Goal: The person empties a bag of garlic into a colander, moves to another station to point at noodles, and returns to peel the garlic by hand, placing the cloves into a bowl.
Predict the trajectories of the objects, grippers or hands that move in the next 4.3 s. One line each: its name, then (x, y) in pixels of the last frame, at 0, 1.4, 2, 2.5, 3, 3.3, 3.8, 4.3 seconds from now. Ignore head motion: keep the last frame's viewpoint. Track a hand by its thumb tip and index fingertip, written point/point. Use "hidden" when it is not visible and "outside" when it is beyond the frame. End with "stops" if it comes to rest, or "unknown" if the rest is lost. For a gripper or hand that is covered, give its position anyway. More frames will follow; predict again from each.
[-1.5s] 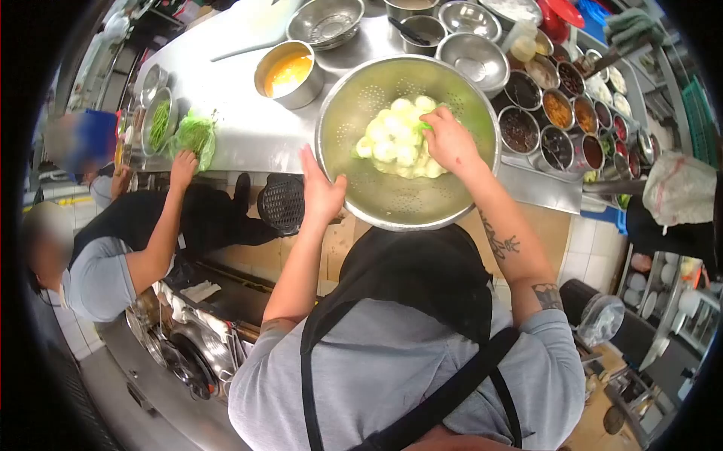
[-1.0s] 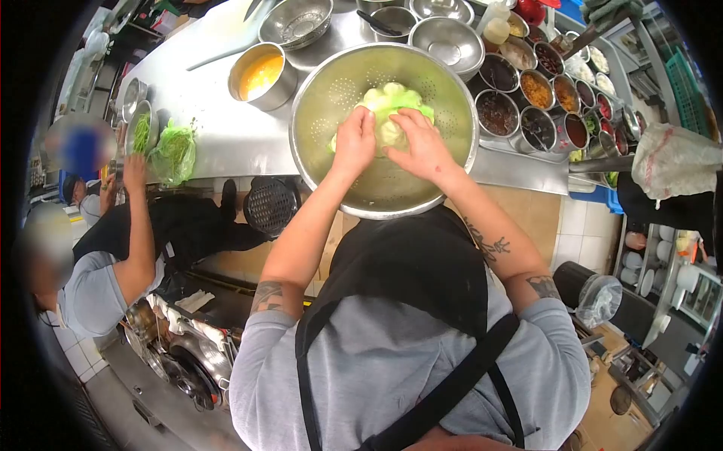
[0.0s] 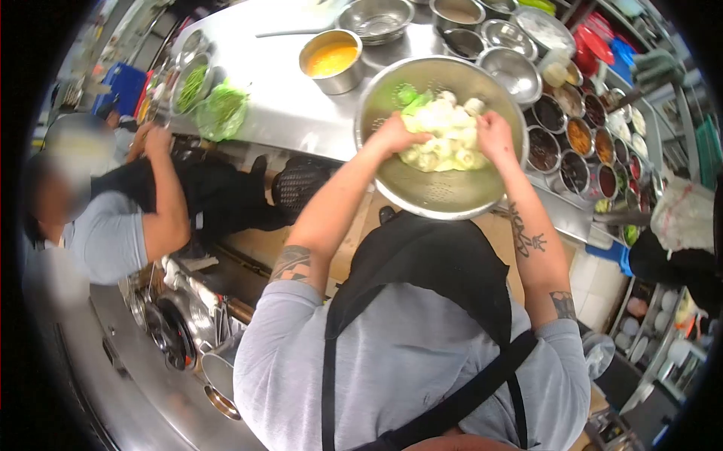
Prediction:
green plastic bag: (441, 130) (450, 114) (442, 104) (453, 112) (462, 99) (448, 105) (493, 161) (614, 293)
pile of garlic bulbs: (444, 134) (448, 140) (434, 145) (441, 154) (442, 146) stops
left hand: (430, 139)/(414, 114) (422, 150)/(424, 97) (435, 99)/(424, 76) (434, 127)/(435, 114) (426, 73)/(433, 73) (435, 96)/(450, 96) (492, 170)/(506, 175) (612, 282)/(609, 302)
right hand: (480, 118)/(481, 122) (485, 106)/(486, 95) (449, 113)/(455, 106) (470, 118)/(468, 125) (478, 120)/(482, 101) (441, 115)/(446, 98) (475, 176)/(495, 174) (613, 298)/(608, 307)

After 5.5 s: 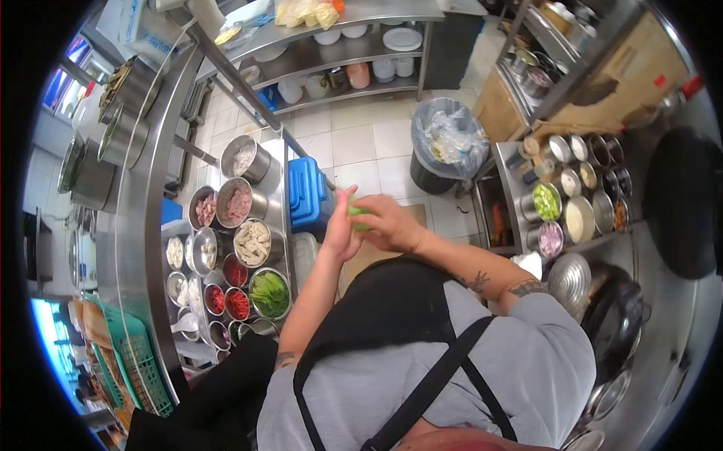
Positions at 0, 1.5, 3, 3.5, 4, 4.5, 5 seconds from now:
left hand: (339, 192)/(360, 187) outside outside outside outside stops
right hand: (364, 230)/(357, 216) (362, 423)/(353, 420) outside outside stops

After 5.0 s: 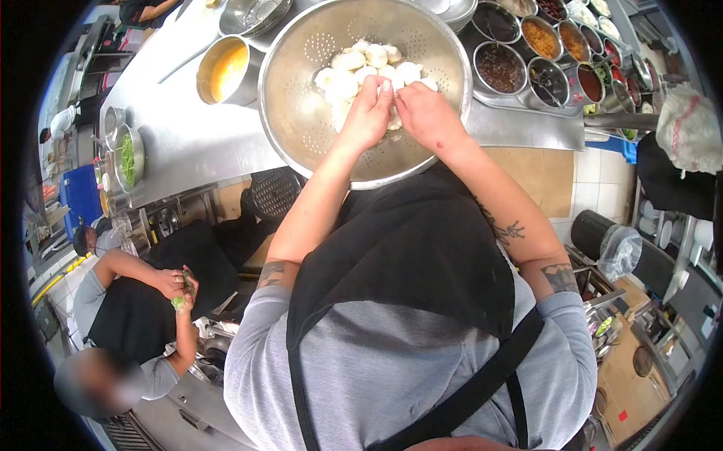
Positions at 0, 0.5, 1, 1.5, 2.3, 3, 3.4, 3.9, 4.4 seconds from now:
single garlic bulb: (390, 87) (389, 85) (368, 81) (373, 89) (369, 82) (365, 72) (353, 74) (362, 77) (369, 81)
left hand: (390, 84)/(390, 87) (394, 83)/(390, 80) (371, 76)/(387, 79) (367, 71)/(385, 72) (367, 67)/(370, 71) (353, 68)/(367, 59) (348, 66)/(358, 63) (353, 73)/(364, 64) (360, 71)/(364, 67)
right hand: (399, 105)/(402, 101) (395, 96)/(401, 94) (409, 88)/(415, 90) (378, 83)/(391, 84) (375, 76)/(371, 77) (380, 73)/(376, 65) (389, 66)/(385, 60) (371, 75)/(365, 68) (361, 91)/(365, 74)

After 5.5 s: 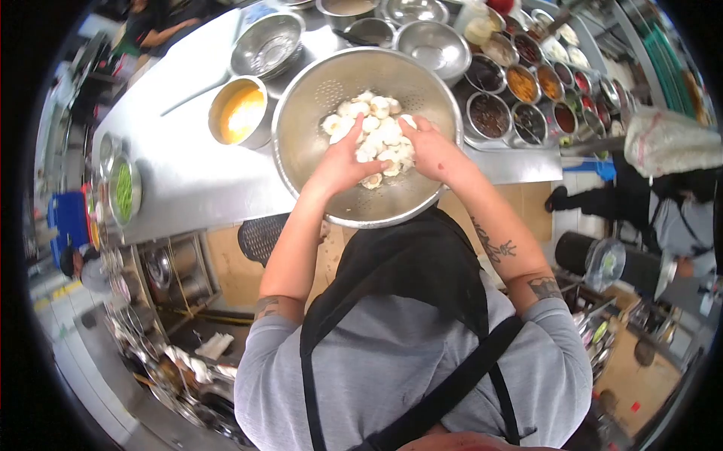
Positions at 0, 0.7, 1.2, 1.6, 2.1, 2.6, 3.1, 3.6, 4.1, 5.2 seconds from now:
single garlic bulb: (366, 153) (556, 210) (626, 223) (657, 209) (668, 198) (668, 172) (666, 156) (673, 146) stops
left hand: (383, 164)/(357, 116) (564, 191)/(561, 197) (630, 218)/(628, 223) (661, 206)/(660, 209) (669, 194)/(670, 199) (668, 168)/(669, 171) (665, 150)/(666, 153) (673, 141)/(673, 144) stops
right hand: (412, 153)/(402, 123) (568, 225)/(571, 211) (627, 231)/(626, 225) (636, 240)/(635, 236) (663, 221)/(662, 218) (667, 180)/(666, 177) (675, 156)/(673, 153) (677, 149)/(676, 142) stops

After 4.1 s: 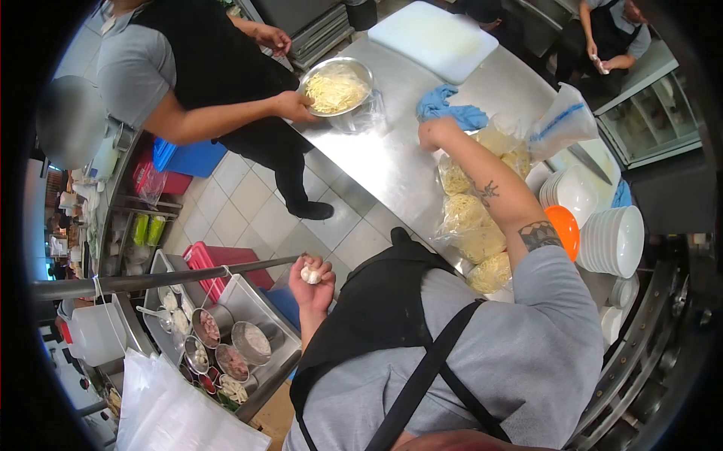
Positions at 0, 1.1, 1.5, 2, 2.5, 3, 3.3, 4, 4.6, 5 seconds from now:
single garlic bulb: (311, 274) (318, 270) (316, 270) (311, 275) (323, 312) (346, 405) (367, 449) outside outside outside
smaller steel colander bowl: hidden (517, 37) (517, 37) (517, 37) (476, 39) (381, 78) (336, 349) (298, 450) outside outside
left hand: (301, 258)/(308, 263) (308, 254)/(315, 259) (306, 255)/(314, 256) (299, 263)/(306, 267) (309, 304)/(317, 306) (331, 401)/(339, 402) (356, 449)/(360, 449) outside outside outside
right hand: (434, 143)/(427, 141) (435, 118)/(433, 119) (448, 64)/(458, 45) (509, 35)/(510, 53) (484, 56)/(476, 56) (410, 112)/(404, 110) (393, 338)/(385, 329) (300, 438)/(302, 434) outside outside

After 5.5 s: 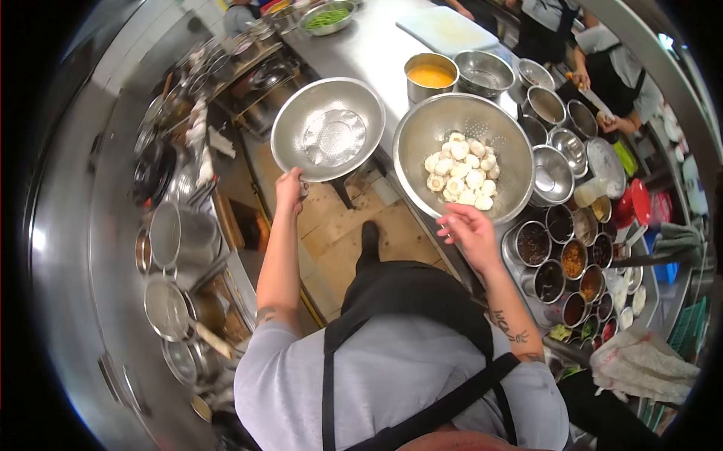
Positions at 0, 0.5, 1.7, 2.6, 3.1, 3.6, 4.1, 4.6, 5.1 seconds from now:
single garlic bulb: (303, 189) hidden (325, 46) (409, 40) (423, 46) (445, 154) (444, 139) (457, 156) (465, 155)
smaller steel colander bowl: (328, 129) (376, 95) (385, 85) stops
steel bowl of green beans: (328, 17) (328, 17) (328, 17) (422, 18) (429, 19) stops
left hand: (300, 168)/(303, 172) (339, 108)/(338, 113) (321, 32)/(331, 39) (410, 29)/(412, 32) (421, 37)/(429, 40) (441, 166)/(457, 144) (451, 139)/(452, 146) (460, 150)/(464, 159) (461, 149)/(470, 148)
right hand: (451, 218)/(446, 206) (451, 184)/(453, 180) (458, 192)/(462, 192) (427, 160)/(432, 161) (449, 179)/(451, 176) (445, 146)/(447, 150) (460, 162)/(463, 162) (456, 157)/(463, 151) (457, 158)/(467, 159)

